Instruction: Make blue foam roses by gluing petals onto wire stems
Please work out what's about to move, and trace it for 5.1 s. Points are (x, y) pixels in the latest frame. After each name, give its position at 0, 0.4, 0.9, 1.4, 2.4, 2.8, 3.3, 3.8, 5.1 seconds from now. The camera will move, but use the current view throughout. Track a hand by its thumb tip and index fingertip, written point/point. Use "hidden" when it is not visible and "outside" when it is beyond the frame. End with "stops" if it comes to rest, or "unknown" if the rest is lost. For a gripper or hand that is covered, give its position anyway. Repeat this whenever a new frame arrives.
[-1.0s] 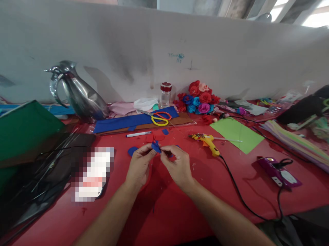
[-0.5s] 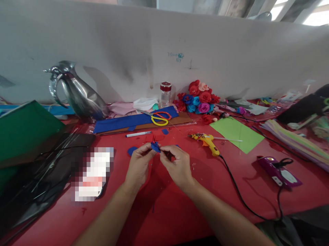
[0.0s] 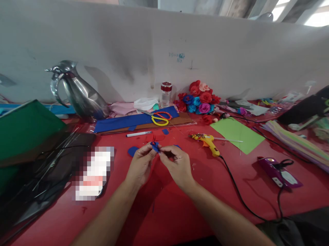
blue foam rosebud on wire stem: (155, 147) (154, 148) (156, 146) (155, 146) (164, 150) (164, 150) (157, 145) stops
left hand: (160, 150)/(157, 147) (157, 148)/(155, 146) (159, 149)/(157, 146) (161, 151)/(157, 148) (165, 150)/(166, 156) (166, 152)/(166, 155) (161, 149)/(159, 148) (154, 145)/(153, 139) (159, 151)/(157, 150)
right hand: (160, 154)/(157, 152) (160, 155)/(157, 153) (160, 153)/(158, 151) (161, 154)/(159, 152) (168, 145)/(168, 149) (170, 145)/(168, 145) (157, 155)/(155, 154) stops

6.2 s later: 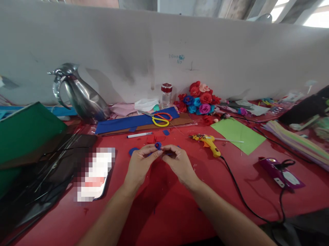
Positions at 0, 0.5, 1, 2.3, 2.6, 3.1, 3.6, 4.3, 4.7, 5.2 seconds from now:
blue foam rosebud on wire stem: (158, 146) (164, 151) (164, 151) (165, 153) (164, 152) (165, 151) (163, 148) (160, 144) (158, 144) (161, 139)
left hand: (163, 151)/(164, 149) (164, 154)/(166, 156) (163, 154)/(165, 156) (160, 152)/(165, 156) (160, 152)/(165, 155) (162, 153)/(165, 155) (162, 152)/(162, 151) (164, 149)/(161, 148) (163, 151)/(162, 149) (153, 151)/(155, 144)
right hand: (161, 155)/(160, 152) (168, 147)/(168, 150) (167, 148)/(168, 151) (168, 148)/(170, 152) (168, 147)/(169, 153) (169, 146)/(169, 153) (167, 148)/(168, 152) (165, 150)/(165, 147) (156, 156)/(156, 155) (160, 153)/(158, 153)

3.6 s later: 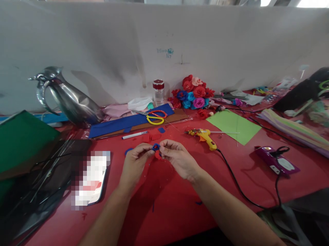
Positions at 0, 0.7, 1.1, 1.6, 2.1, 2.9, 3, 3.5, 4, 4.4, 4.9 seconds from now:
blue foam rosebud on wire stem: (156, 148) (153, 143) (151, 143) (154, 138) (135, 141) (117, 139) (119, 137) (87, 146) (102, 142) (67, 143) (150, 144)
left hand: (155, 151)/(156, 150) (157, 148)/(155, 147) (156, 150)/(155, 148) (148, 150)/(149, 144) (145, 145)/(143, 146) (123, 138)/(122, 146) (126, 139)/(125, 146) (100, 155)/(101, 153) (110, 149)/(111, 154) (100, 150)/(90, 152) (154, 150)/(154, 150)
right hand: (159, 147)/(161, 151) (159, 149)/(158, 146) (150, 156)/(150, 155) (154, 152)/(152, 152) (152, 155)/(149, 158) (170, 138)/(168, 141) (171, 137)/(169, 140) (177, 137)/(174, 130) (158, 151)/(156, 157) (171, 144)/(166, 141) (187, 133)/(181, 132)

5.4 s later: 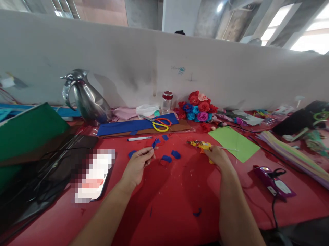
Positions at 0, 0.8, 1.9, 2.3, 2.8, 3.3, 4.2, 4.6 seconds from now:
yellow hot glue gun: (205, 146) (203, 139) (175, 150) (174, 151) (185, 145) (174, 151) (175, 150) (186, 143)
left hand: (157, 151)/(156, 152) (152, 151)/(150, 149) (154, 150)/(154, 148) (154, 151)/(154, 149) (153, 151)/(154, 151) (149, 151)/(152, 148) (150, 149)/(152, 149) (153, 149)/(154, 147)
right hand: (206, 151)/(207, 155) (203, 140)/(200, 143) (173, 154)/(171, 154) (172, 155)/(171, 152) (179, 148)/(177, 146) (171, 155)/(170, 153) (171, 154)/(170, 153) (181, 148)/(183, 148)

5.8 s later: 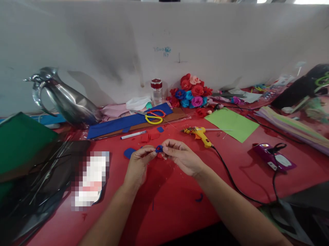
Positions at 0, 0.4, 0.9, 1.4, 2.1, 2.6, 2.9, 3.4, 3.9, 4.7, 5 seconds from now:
blue foam rosebud on wire stem: (159, 149) (159, 148) (160, 149) (159, 148) (160, 149) (160, 149) (161, 148) (162, 150) (164, 152) (124, 131) (120, 131)
left hand: (157, 154)/(155, 151) (158, 153)/(156, 150) (158, 152)/(157, 150) (156, 152)/(155, 149) (155, 151)/(156, 149) (155, 151)/(156, 149) (155, 151)/(155, 149) (157, 152)/(156, 150) (159, 154)/(159, 154) (130, 139)/(127, 137) (126, 139)/(123, 136)
right hand: (162, 149)/(164, 152) (161, 146)/(164, 152) (162, 151)/(166, 155) (162, 151)/(165, 157) (160, 152)/(164, 158) (165, 152)/(167, 158) (167, 149)/(168, 154) (167, 148)/(168, 153) (166, 147)/(167, 152) (167, 146)/(169, 150) (157, 154)/(154, 157)

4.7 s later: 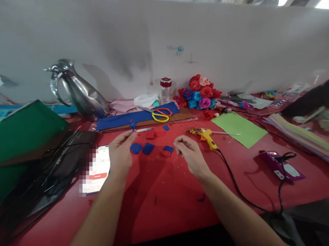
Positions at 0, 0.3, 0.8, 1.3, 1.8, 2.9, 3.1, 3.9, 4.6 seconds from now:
blue foam rosebud on wire stem: (133, 126) (129, 126) (141, 130) (137, 128) (127, 126) (115, 123) (118, 123) (121, 123) (106, 124)
left hand: (138, 134)/(135, 132) (134, 133)/(131, 131) (144, 137)/(143, 135) (143, 136)/(140, 134) (133, 133)/(130, 132) (125, 131)/(117, 133) (127, 131)/(121, 134) (129, 131)/(122, 134) (113, 131)/(111, 134)
right hand: (174, 144)/(176, 148) (162, 151)/(159, 154) (152, 138)/(152, 140) (157, 135)/(155, 136) (168, 129)/(163, 125) (171, 151)/(169, 151) (173, 148)/(171, 151) (174, 148)/(172, 151) (131, 128)/(131, 127)

